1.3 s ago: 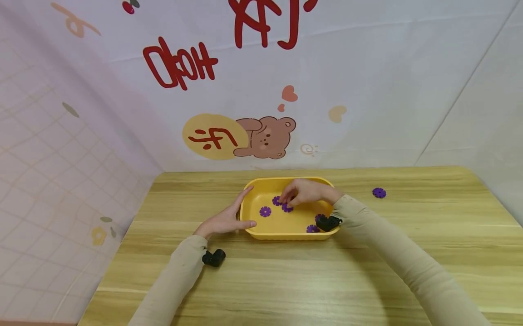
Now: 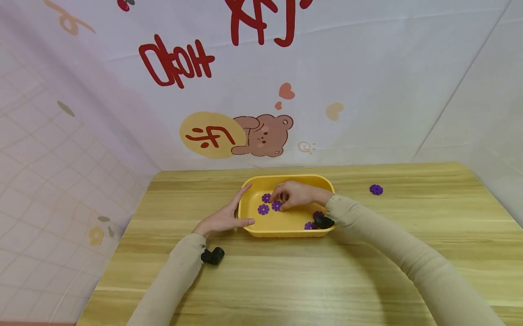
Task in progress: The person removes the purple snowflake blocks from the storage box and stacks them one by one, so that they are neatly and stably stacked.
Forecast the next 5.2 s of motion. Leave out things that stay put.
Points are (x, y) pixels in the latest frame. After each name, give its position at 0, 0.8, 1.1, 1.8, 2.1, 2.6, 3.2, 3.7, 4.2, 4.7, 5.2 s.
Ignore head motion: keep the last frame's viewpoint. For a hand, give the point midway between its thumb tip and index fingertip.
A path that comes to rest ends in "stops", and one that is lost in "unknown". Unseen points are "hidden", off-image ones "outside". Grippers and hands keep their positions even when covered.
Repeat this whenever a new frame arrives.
purple snowflake block: (277, 206) (277, 207) (277, 207) (276, 202) (275, 198) (277, 196) (289, 191) (314, 188) (337, 175) (354, 173) (377, 169)
right hand: (275, 208) (276, 210) (276, 210) (274, 206) (273, 202) (276, 199) (287, 197) (312, 191) (337, 177) (353, 176) (378, 172)

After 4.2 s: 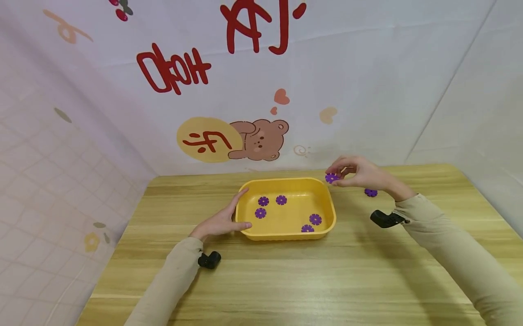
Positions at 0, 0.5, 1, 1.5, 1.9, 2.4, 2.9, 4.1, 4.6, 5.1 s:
purple snowflake block: (332, 177) (348, 175) (370, 171) (375, 185) (373, 188) stops
right hand: (332, 179) (348, 178) (371, 174) (375, 187) (373, 190) (373, 191) (371, 191) (369, 188) (342, 176) (302, 185)

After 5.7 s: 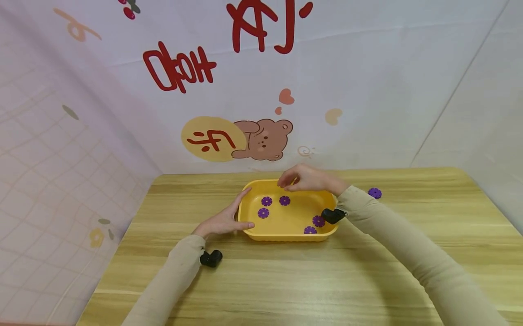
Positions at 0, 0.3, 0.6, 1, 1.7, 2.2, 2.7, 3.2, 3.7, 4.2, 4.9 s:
purple snowflake block: (284, 200) (284, 200) (284, 200) (283, 201) (275, 203) (275, 208) (277, 208) (276, 209) (275, 207) (274, 199) (292, 185)
right hand: (283, 189) (281, 191) (281, 194) (283, 200) (276, 202) (274, 210) (275, 212) (275, 213) (274, 212) (273, 202) (291, 188)

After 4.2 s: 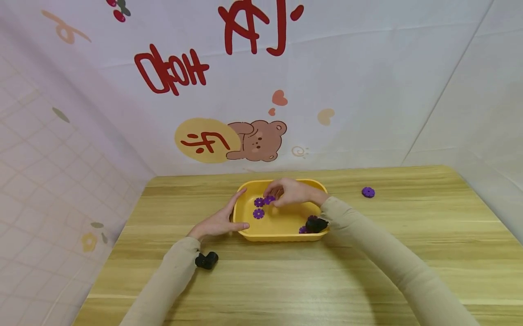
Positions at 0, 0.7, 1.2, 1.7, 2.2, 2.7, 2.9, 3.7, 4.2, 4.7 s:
purple snowflake block: (269, 199) (286, 185) (307, 182) (327, 185) (348, 184) (365, 186) (367, 188) stops
right hand: (268, 203) (286, 189) (307, 185) (327, 187) (351, 185) (367, 186) stops

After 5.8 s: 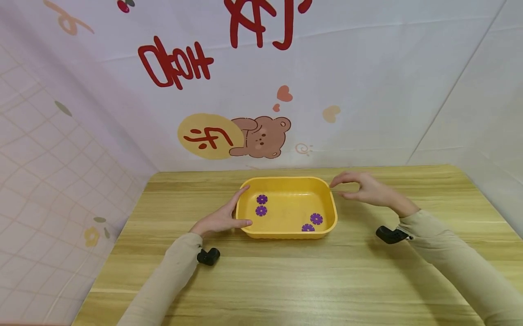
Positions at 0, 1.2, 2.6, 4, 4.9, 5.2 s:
purple snowflake block: (308, 228) (308, 229) (292, 219) (285, 216) (299, 202) (309, 200)
right hand: (337, 192) (304, 229) (289, 220) (284, 219) (299, 206) (309, 204)

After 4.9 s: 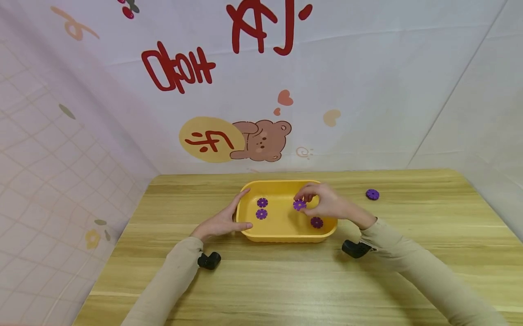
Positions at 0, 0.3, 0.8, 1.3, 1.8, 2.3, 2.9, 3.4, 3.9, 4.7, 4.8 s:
purple snowflake block: (299, 205) (309, 203) (321, 200) (334, 198) (348, 197) (363, 195) (372, 192) stops
right hand: (299, 209) (309, 207) (321, 204) (334, 201) (350, 200) (365, 197) (374, 194) stops

